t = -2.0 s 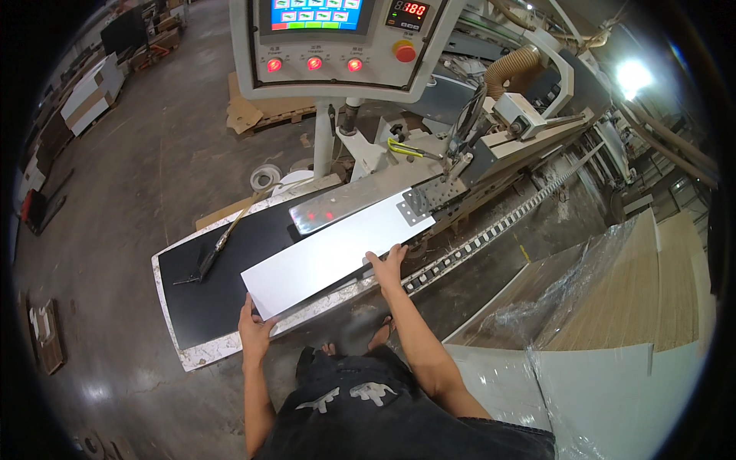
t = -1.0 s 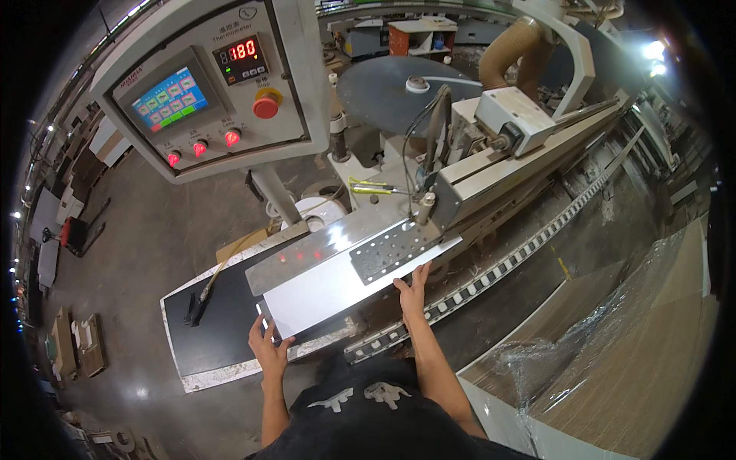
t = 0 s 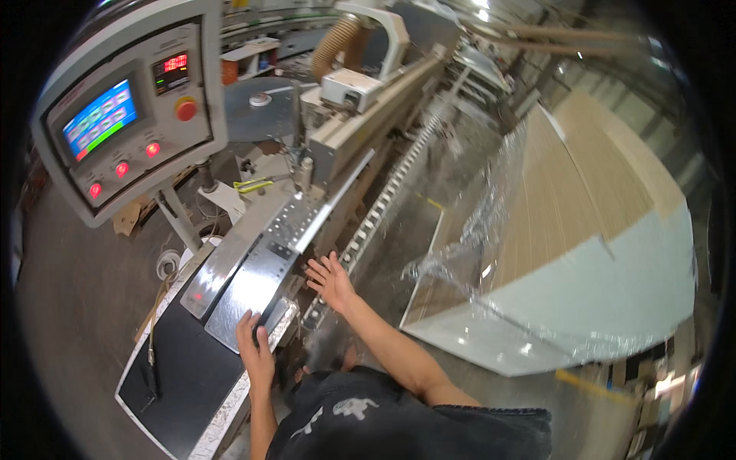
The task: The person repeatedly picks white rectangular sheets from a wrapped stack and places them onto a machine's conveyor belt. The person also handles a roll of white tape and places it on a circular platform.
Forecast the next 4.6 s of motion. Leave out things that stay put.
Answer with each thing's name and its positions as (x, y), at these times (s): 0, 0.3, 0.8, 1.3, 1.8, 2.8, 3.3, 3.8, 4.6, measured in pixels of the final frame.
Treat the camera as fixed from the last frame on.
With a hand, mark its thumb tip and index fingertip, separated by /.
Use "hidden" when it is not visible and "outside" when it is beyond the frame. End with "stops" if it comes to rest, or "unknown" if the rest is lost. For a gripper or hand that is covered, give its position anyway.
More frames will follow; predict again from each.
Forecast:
white rectangular panel: hidden (560, 119) (560, 119) (648, 195) (652, 198) (276, 377) (241, 351) (241, 328) (254, 292)
left hand: (264, 325)/(261, 315) (339, 287)/(336, 267) (634, 272)/(646, 264) (655, 231)/(659, 227) (655, 217)/(666, 214) outside/(229, 454) (221, 430)/(209, 421) (223, 362)/(202, 349) (226, 399)/(215, 397)
right hand: (337, 253)/(325, 260) (376, 319)/(366, 311) (469, 348)/(458, 338) (493, 357)/(483, 348) (524, 330)/(513, 314) (304, 356)/(294, 343) (268, 341)/(280, 317) (262, 337)/(292, 294) (283, 311)/(291, 279)

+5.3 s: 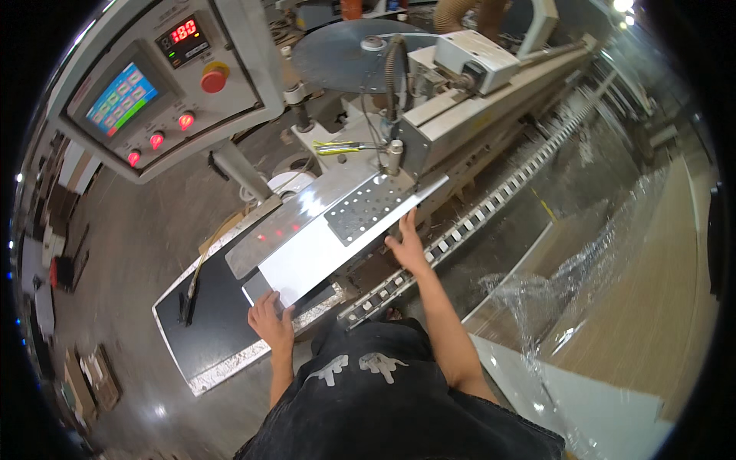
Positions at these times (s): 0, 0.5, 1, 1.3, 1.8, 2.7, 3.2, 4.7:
white rectangular panel: (339, 238) (388, 220) (606, 312) hidden hidden hidden hidden hidden
white rectangular panel: (699, 195) (699, 195) (699, 195) (699, 195) hidden (633, 444) (293, 393) (288, 277)
left hand: (291, 309)/(277, 297) (340, 273)/(328, 256) (532, 374)/(553, 367) unknown
right hand: (389, 238)/(405, 210) (426, 368)/(437, 360) (427, 374)/(438, 363) (444, 389)/(452, 376) (458, 408)/(462, 398) unknown

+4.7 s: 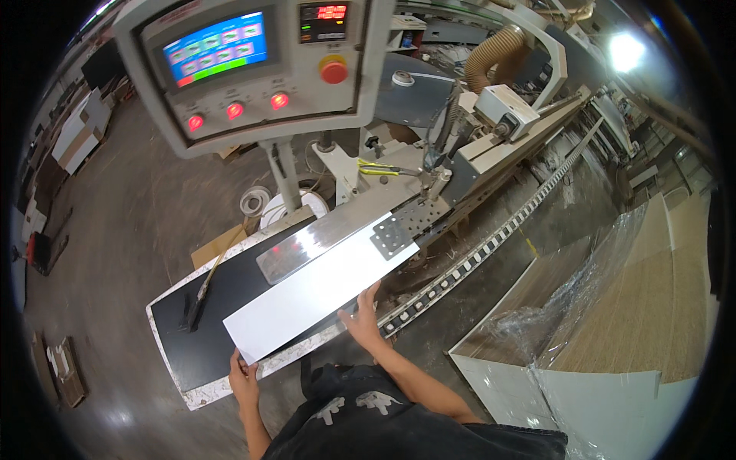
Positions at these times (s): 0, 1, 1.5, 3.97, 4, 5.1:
white rectangular panel: (322, 285) (389, 241) (423, 229) hidden hidden hidden
white rectangular panel: hidden hidden hidden hidden outside (308, 282)
left hand: (254, 366)/(239, 349) (329, 312)/(312, 300) (362, 288)/(351, 269) unknown
right hand: (339, 310)/(364, 285) (417, 250)/(418, 243) (418, 264)/(395, 266) unknown

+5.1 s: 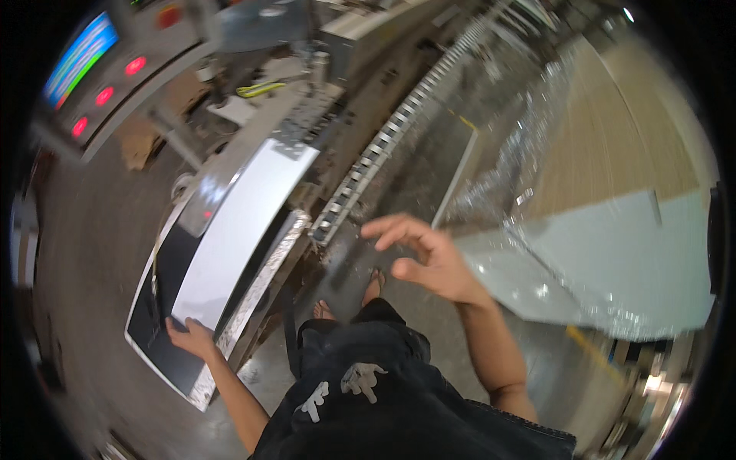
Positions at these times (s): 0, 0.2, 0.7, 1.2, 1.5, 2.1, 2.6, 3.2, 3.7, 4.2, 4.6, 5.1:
white rectangular panel: (239, 228) (249, 222) (257, 185) (246, 180) (264, 181) (241, 212) (235, 225) (281, 158) (328, 122) (346, 105) (402, 72) hidden
left hand: (187, 316)/(174, 312) (234, 245)/(219, 228) (234, 239)/(222, 225) (220, 247)/(207, 235) (244, 247)/(225, 237) (262, 259)/(236, 246) (222, 349)/(205, 345) (229, 295)/(213, 290) (239, 251)/(221, 250) (296, 174)/(273, 173) (377, 163)/(368, 140) (684, 220)/(695, 224)
right hand: (385, 276)/(374, 252) (493, 285)/(487, 219) (529, 121)/(520, 109) (526, 105)/(519, 105) (489, 122)/(485, 124) (322, 197)/(317, 184) (313, 165)/(300, 176) (335, 126)/(330, 133) (358, 91)/(350, 106) (421, 205)/(415, 192) (444, 247)/(441, 226) (519, 293)/(515, 272)

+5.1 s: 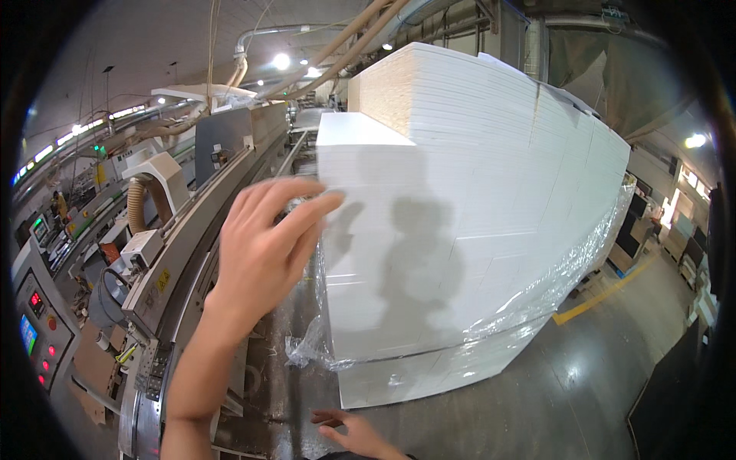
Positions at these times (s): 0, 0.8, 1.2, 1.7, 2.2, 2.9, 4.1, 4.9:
white rectangular panel: (359, 129) (334, 130) (186, 203) (148, 449) outside (136, 440) (135, 369) (155, 325)
left hand: (315, 224)/(329, 199) (322, 156)/(344, 142) (64, 353)/(57, 343) unknown
right hand: (320, 429)/(316, 411) (368, 399)/(353, 387) (296, 208)/(232, 212) (183, 459)/(173, 433) outside/(191, 450) (177, 438)/(180, 415) (178, 391)/(186, 387) (181, 359)/(190, 370)

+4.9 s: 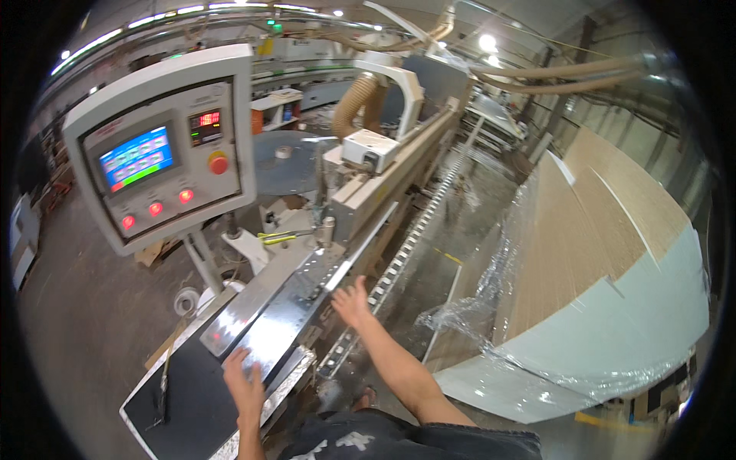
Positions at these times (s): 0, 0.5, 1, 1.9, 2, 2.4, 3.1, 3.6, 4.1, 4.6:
left hand: (255, 368)/(246, 356) (341, 382)/(335, 370) outside/(363, 458) unknown
right hand: (359, 277)/(344, 285) (424, 354)/(403, 353) (393, 418)/(383, 420) outside outside unknown

